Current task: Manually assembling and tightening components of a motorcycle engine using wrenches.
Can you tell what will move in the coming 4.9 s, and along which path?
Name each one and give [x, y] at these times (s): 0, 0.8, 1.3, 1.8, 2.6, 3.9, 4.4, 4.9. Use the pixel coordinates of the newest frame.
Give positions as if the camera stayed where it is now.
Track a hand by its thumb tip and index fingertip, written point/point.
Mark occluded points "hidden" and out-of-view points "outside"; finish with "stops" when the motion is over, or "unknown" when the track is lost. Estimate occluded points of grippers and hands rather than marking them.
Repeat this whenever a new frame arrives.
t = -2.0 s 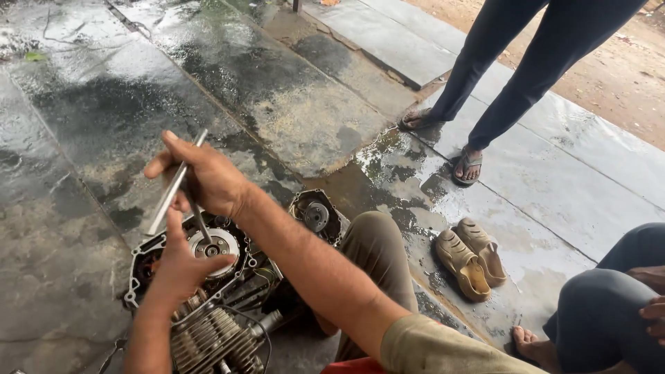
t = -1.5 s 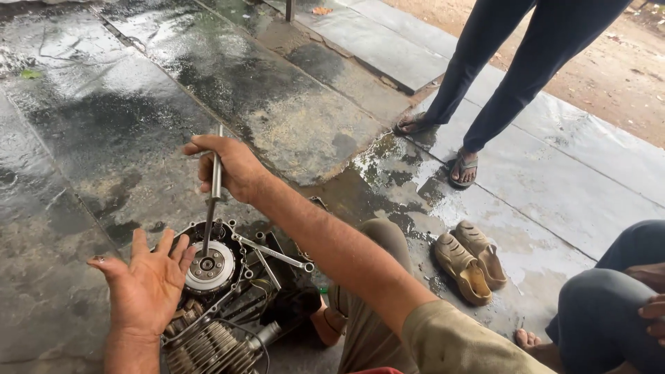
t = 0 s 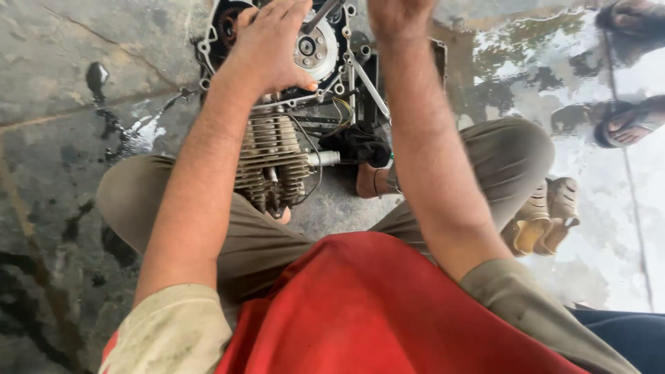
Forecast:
left hand: [310, 92]/[304, 1] [309, 94]/outside [307, 103]/[298, 7] [304, 100]/[311, 13] [311, 99]/outside unknown

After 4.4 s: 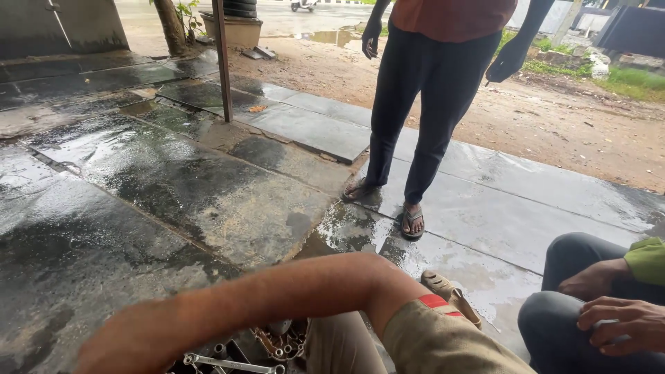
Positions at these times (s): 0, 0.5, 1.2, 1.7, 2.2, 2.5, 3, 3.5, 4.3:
metal T-handle socket wrench: [148, 352] [156, 365] outside outside [127, 339] [135, 347] [126, 366] outside [118, 373]
right hand: outside [144, 337]/[124, 313] outside outside [106, 305]/[95, 342] [146, 298]/[108, 347] [127, 323]/[108, 323] [108, 342]/[94, 327] [98, 359]/[81, 342]

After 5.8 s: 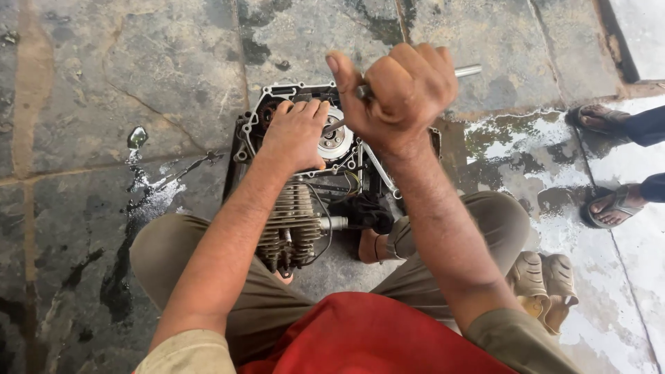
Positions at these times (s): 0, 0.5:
right hand: [330, 58]/[380, 98] [338, 110]/[371, 114]

